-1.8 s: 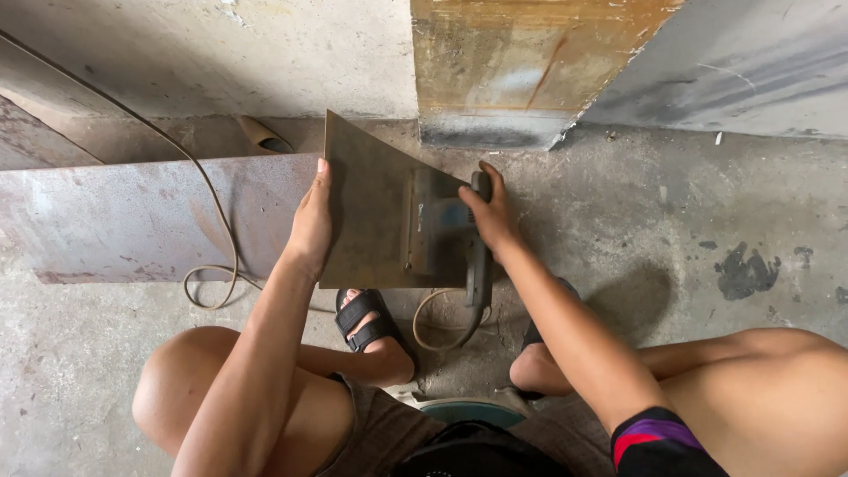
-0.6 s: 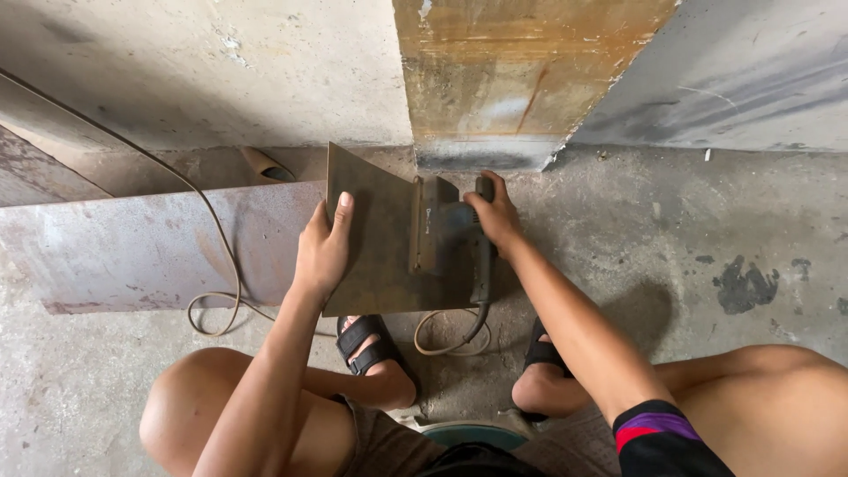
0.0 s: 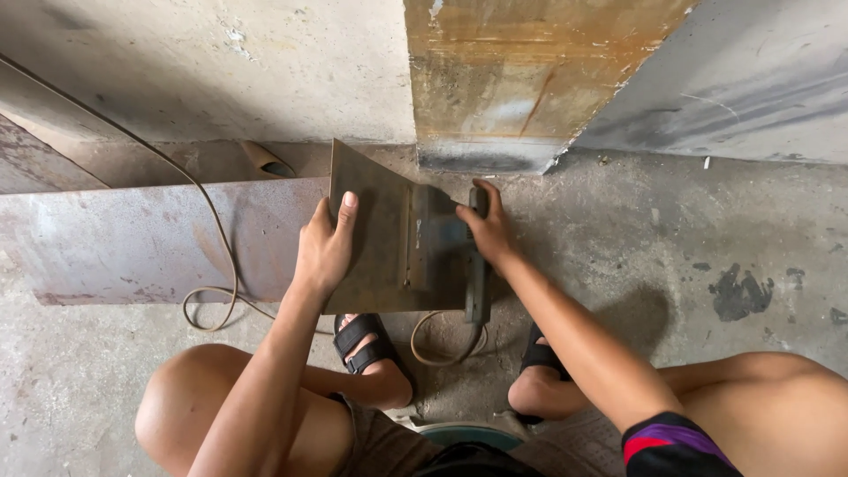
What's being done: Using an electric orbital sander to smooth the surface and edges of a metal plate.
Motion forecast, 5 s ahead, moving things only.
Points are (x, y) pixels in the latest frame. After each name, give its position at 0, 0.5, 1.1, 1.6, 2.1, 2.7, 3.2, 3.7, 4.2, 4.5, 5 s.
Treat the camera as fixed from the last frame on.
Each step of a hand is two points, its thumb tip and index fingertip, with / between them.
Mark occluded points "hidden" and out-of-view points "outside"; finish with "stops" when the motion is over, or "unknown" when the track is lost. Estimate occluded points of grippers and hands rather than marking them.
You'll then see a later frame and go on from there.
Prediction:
grey corded orbital sander: (448, 238) (439, 240) (432, 256) (446, 259) (448, 259) (433, 242) (423, 246) (432, 245) (440, 241) (438, 247) (444, 250)
dark metal plate: (382, 236) (379, 232) (374, 226) (376, 227) (373, 232) (371, 223) (361, 222) (368, 221) stops
left hand: (351, 191)/(348, 214) (347, 185)/(341, 198) (330, 176)/(338, 184) (312, 162)/(362, 160) (311, 176)/(358, 168) (290, 164)/(347, 157) (268, 172)/(324, 163) (280, 172)/(334, 163) (290, 174)/(341, 166) stops
right hand: (452, 204)/(471, 179) (443, 205)/(462, 174) (438, 226)/(456, 199) (461, 228)/(479, 207) (466, 230)/(483, 209) (449, 208)/(473, 195) (433, 213)/(454, 192) (451, 212)/(473, 196) (467, 210)/(494, 195) (461, 218)/(485, 201) (471, 222)/(496, 207)

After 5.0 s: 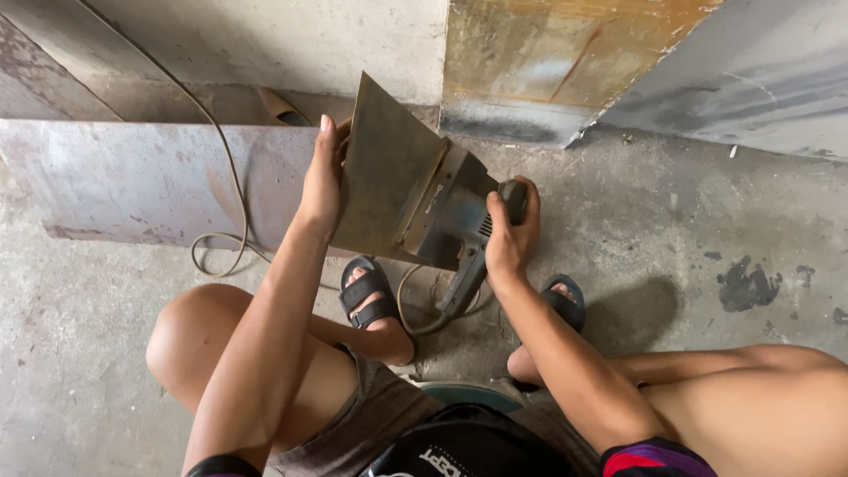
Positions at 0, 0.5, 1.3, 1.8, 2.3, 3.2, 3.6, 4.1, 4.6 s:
grey corded orbital sander: (462, 216) (448, 213) (428, 195) (427, 193) (426, 167) (442, 166) (450, 187) (457, 202) (452, 217)
dark metal plate: (392, 179) (390, 179) (372, 190) (367, 193) (370, 199) (389, 204) (389, 199) (395, 194) (388, 192)
left hand: (325, 115)/(363, 115) (328, 113)/(373, 112) (318, 115)/(367, 118) (322, 110)/(359, 113) (324, 100)/(362, 98) (342, 100)/(377, 99) (341, 112)/(365, 110) (331, 115)/(373, 110) (323, 119)/(368, 111)
right hand: (493, 189)/(519, 176) (472, 176)/(496, 160) (444, 152)/(469, 133) (438, 147)/(459, 122) (437, 111)/(460, 93) (449, 128)/(477, 101) (454, 150)/(481, 131) (465, 168)/(489, 148) (457, 184)/(477, 155)

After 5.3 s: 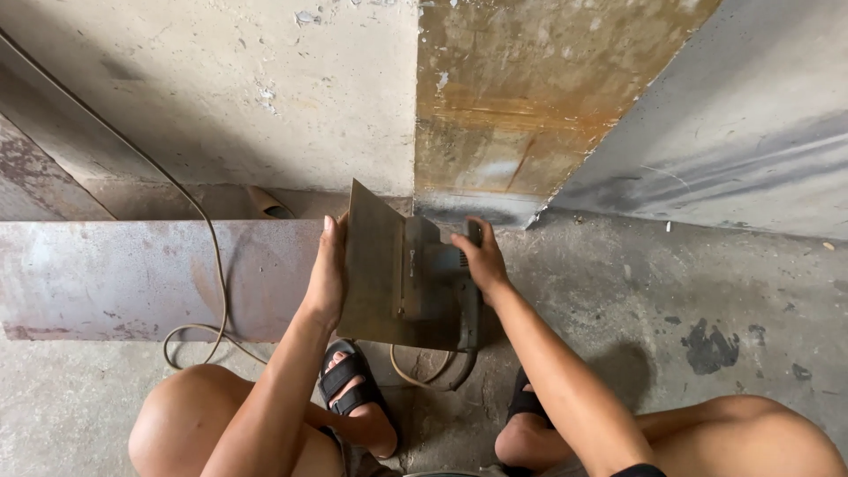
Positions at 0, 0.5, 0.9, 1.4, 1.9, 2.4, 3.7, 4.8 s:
grey corded orbital sander: (440, 265) (435, 272) (412, 281) (422, 295) (411, 307) (397, 306) (415, 302) (412, 299)
dark metal plate: (382, 270) (374, 268) (360, 261) (371, 257) (379, 255) (378, 253) (376, 258) (370, 258)
left hand: (332, 204)/(363, 197) (309, 211)/(351, 200) (297, 210)/(339, 202) (301, 209)/(346, 202) (287, 221)/(341, 211) (277, 230)/(335, 214) (283, 230)/(339, 216) (285, 230)/(339, 220)
right hand: (450, 234)/(467, 216) (449, 239)/(464, 221) (435, 290)/(432, 245) (445, 308)/(443, 276) (435, 317)/(435, 290) (426, 317)/(426, 289) (440, 312)/(440, 285) (434, 306)/(432, 279)

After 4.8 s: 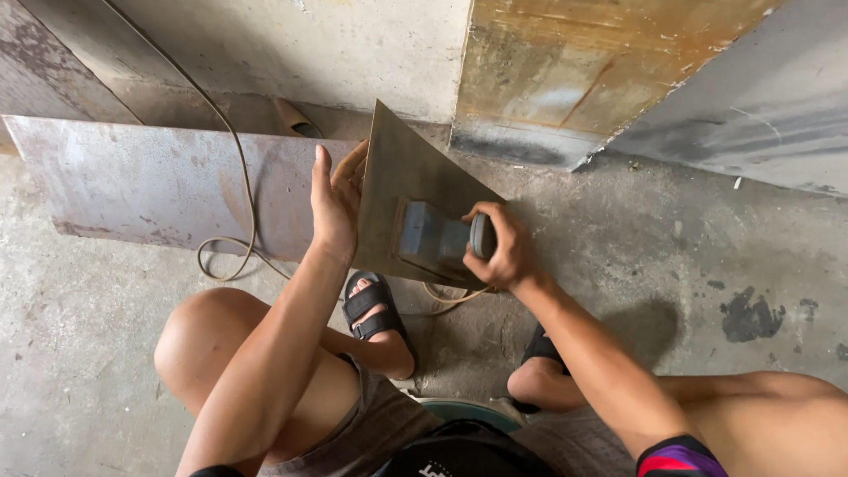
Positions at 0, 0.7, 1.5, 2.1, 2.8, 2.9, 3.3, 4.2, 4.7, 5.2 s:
grey corded orbital sander: (447, 237) (444, 218) (476, 228) (472, 235) (467, 242) (466, 232) (466, 265) (466, 268) (469, 267) (468, 278)
dark metal plate: (407, 189) (387, 204) (416, 209) (413, 205) (415, 193) (415, 189) (427, 180) (432, 180) stops
left hand: (316, 150)/(375, 143) (330, 155)/(375, 147) (351, 146)/(394, 137) (342, 152)/(386, 142) (378, 161)/(398, 154) (374, 156)/(397, 150) (368, 144)/(403, 139) (362, 143)/(393, 137) (369, 142)/(404, 133) (363, 151)/(391, 141)
right hand: (469, 247)/(470, 218) (449, 153)/(464, 156) (496, 199)/(522, 185) (494, 207)/(518, 188) (490, 212)/(513, 188) (491, 202)/(514, 176) (490, 236)/(512, 206) (491, 247)/(511, 208) (492, 240)/(512, 201) (491, 251)/(513, 217)

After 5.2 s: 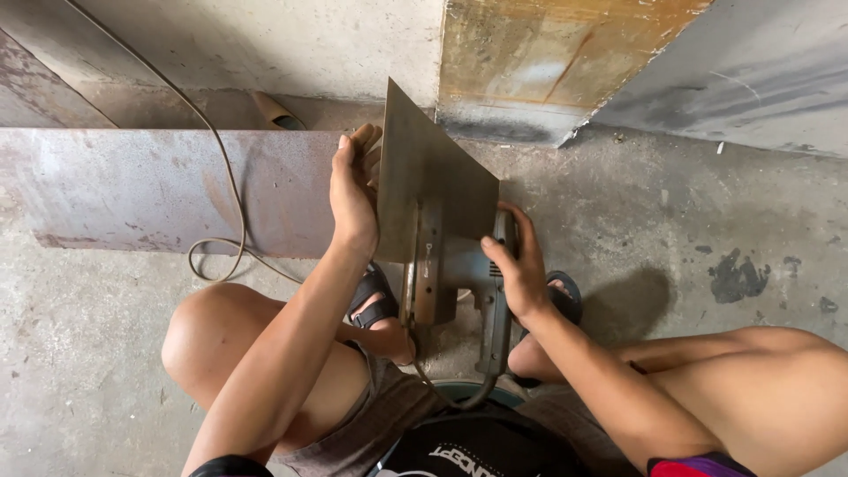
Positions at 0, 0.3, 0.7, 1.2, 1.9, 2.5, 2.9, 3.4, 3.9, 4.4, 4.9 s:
grey corded orbital sander: (460, 264) (465, 237) (473, 240) (477, 232) (493, 200) (487, 187) (460, 203) (495, 216) (452, 216) (493, 224) (470, 221)
dark metal plate: (423, 172) (414, 180) (416, 177) (419, 183) (427, 204) (428, 204) (402, 215) (427, 207) (398, 218) (422, 208) (407, 208)
left hand: (345, 143)/(373, 131) (341, 140)/(369, 129) (350, 140)/(374, 129) (353, 139)/(381, 127) (377, 154)/(372, 128) (396, 168)/(374, 132) (378, 176)/(354, 141) (387, 174)/(363, 140) (367, 172)/(349, 142) (374, 167)/(359, 137) (373, 165)/(360, 136)
right hand: (481, 235)/(501, 200) (491, 210)/(508, 179) (497, 214)/(515, 183) (498, 204)/(514, 177) (510, 168)/(526, 152) (501, 152)/(519, 137) (460, 172)/(472, 132) (508, 182)/(531, 181) (455, 199)/(464, 154) (492, 190)/(517, 170) (474, 192)/(485, 158)

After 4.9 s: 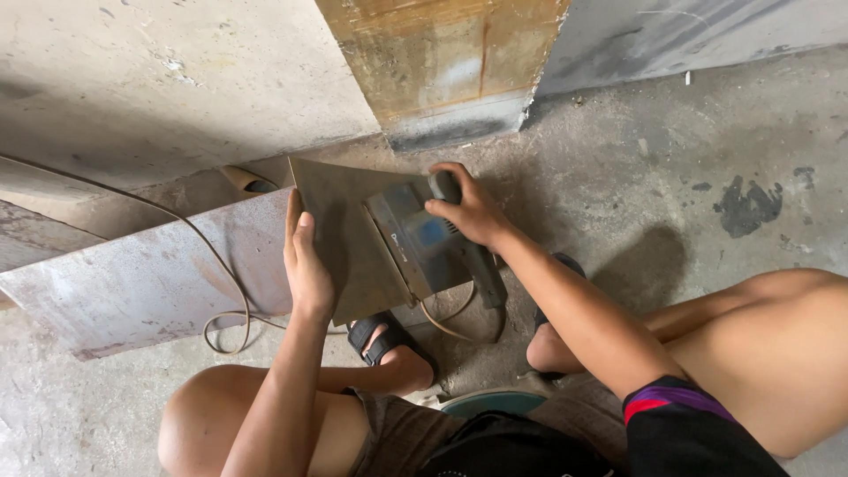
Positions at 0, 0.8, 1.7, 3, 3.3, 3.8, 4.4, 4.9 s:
grey corded orbital sander: (428, 236) (426, 232) (407, 232) (447, 206) (391, 182) (366, 160) (366, 184) (358, 159)
dark metal plate: (355, 244) (352, 241) (343, 250) (363, 231) (369, 267) (364, 263) (372, 274) (367, 262)
left hand: (305, 216)/(292, 189) (308, 214)/(293, 190) (279, 213)/(294, 181) (274, 201)/(304, 169) (269, 203)/(310, 166) (253, 203)/(300, 167) (249, 211)/(299, 178) (250, 213)/(306, 180)
right hand: (421, 207)/(427, 170) (416, 202)/(432, 171) (393, 201)/(404, 160) (444, 178)/(459, 150) (382, 141)/(392, 103) (347, 117)/(370, 89) (346, 145)/(366, 117) (336, 122)/(357, 91)

